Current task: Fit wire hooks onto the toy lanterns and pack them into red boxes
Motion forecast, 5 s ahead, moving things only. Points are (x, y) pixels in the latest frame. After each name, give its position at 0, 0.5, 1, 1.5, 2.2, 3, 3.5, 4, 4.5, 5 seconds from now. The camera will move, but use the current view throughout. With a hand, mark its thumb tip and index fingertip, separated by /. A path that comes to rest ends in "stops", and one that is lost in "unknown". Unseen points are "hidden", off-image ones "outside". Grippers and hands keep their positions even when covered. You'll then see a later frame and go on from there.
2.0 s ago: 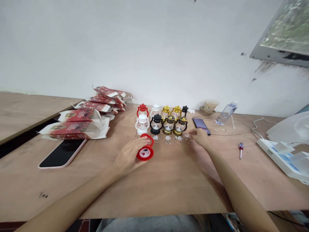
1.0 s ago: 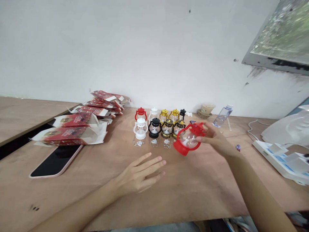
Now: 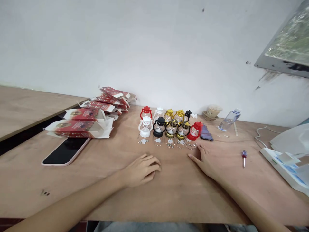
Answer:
white toy lantern: (145, 127) (145, 127) (145, 125) (163, 143) (172, 144) (169, 145) (169, 145) (166, 147) (164, 154) (164, 156)
left hand: (154, 172)/(160, 172) (145, 144)/(144, 140) (146, 129)/(141, 124) (157, 149)/(168, 146) (146, 142)/(145, 139) (146, 139)/(143, 139) (141, 135)/(140, 135) (142, 141)/(142, 142) (156, 147)/(159, 146) (158, 157)/(164, 157)
right hand: (190, 154)/(196, 145) (193, 149)/(197, 139) (169, 163)/(164, 159) (162, 158)/(172, 141) (161, 153)/(161, 147) (160, 156)/(161, 150) (160, 156)/(162, 149) (158, 159)/(159, 147) (158, 159)/(163, 151) (160, 158)/(163, 151)

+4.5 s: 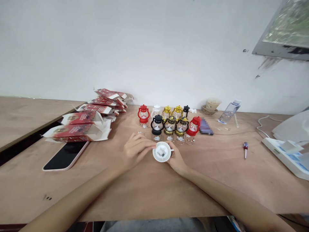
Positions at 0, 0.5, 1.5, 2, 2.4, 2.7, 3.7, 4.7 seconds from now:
white toy lantern: (162, 151) (163, 154) (162, 153) (162, 153) (162, 152) (163, 152) (166, 145) (163, 149)
silver button battery: (147, 140) (147, 140) (147, 140) (147, 140) (147, 140) (147, 140) (147, 140) (160, 150)
silver button battery: hidden hidden (143, 141) (143, 141) (149, 138) (162, 153) hidden hidden
left hand: (153, 146)/(156, 145) (156, 155)/(162, 155) (142, 138)/(141, 137) (141, 136)/(143, 136) (147, 140)/(149, 139) (156, 153)/(162, 153) (145, 136)/(147, 135) (157, 150)/(161, 149)

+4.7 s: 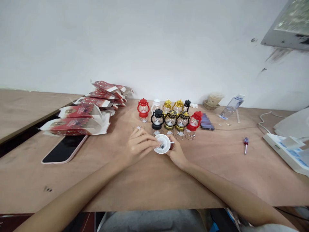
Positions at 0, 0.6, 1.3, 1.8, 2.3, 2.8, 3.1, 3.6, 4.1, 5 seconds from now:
small white battery cover: (139, 128) (139, 128) (139, 128) (137, 125) (150, 132) (156, 136) (157, 136) (156, 137) (156, 138) (160, 144)
left hand: (157, 144)/(160, 144) (159, 144)/(158, 143) (140, 131)/(142, 126) (141, 124)/(142, 126) (152, 133)/(149, 134) (156, 137)/(155, 141) (156, 137)/(156, 141) (156, 138)/(155, 141) (152, 138)/(159, 139) (158, 148)/(162, 143)

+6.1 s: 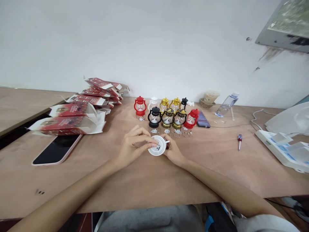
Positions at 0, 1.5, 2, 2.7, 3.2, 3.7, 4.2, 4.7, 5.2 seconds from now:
white toy lantern: (157, 146) (157, 148) (157, 151) (164, 135) (158, 135) (160, 136) (159, 137) (159, 134) (155, 140)
left hand: (156, 144)/(158, 143) (157, 147)/(158, 145) (161, 151)/(161, 144) (142, 128)/(144, 127) (150, 135)/(148, 133) (150, 136)/(147, 137) (147, 139)/(145, 139) (147, 137)/(147, 136) (152, 143)/(153, 134)
right hand: (154, 151)/(157, 142) (154, 151)/(158, 143) (156, 152)/(159, 145) (156, 146)/(158, 137) (156, 147)/(161, 137) (168, 134)/(168, 137) (166, 137)/(167, 134) (165, 137)/(166, 134) (155, 154)/(156, 139)

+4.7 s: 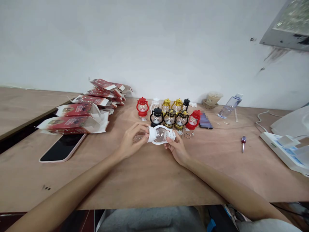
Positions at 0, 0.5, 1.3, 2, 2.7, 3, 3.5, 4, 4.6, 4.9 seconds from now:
white toy lantern: (161, 135) (157, 140) (168, 136) (167, 139) (165, 140) stops
left hand: (149, 137)/(149, 136) (154, 144)/(155, 134) (141, 134)/(139, 136) (138, 136)/(138, 135) (140, 137)/(141, 137) (139, 138)/(141, 138) (139, 138)/(139, 139) (140, 138)/(139, 138) (140, 138)/(138, 137) (140, 138)/(137, 136)
right hand: (167, 137)/(168, 134) (156, 154)/(158, 140) (161, 147)/(160, 139) (158, 151)/(159, 143) (155, 153)/(157, 143) stops

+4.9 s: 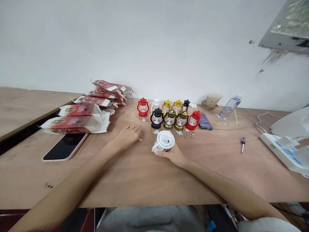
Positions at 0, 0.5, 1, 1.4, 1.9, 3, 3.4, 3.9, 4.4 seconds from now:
white toy lantern: (164, 142) (164, 141) (164, 142) (157, 142) (157, 143) stops
left hand: (141, 138)/(138, 136) (140, 139)/(137, 139) (139, 138)/(139, 138) (151, 135)/(149, 134) (154, 140)/(155, 141) (149, 142)/(154, 144) (149, 141)/(153, 145) (148, 141)/(153, 144) (151, 143)/(154, 146)

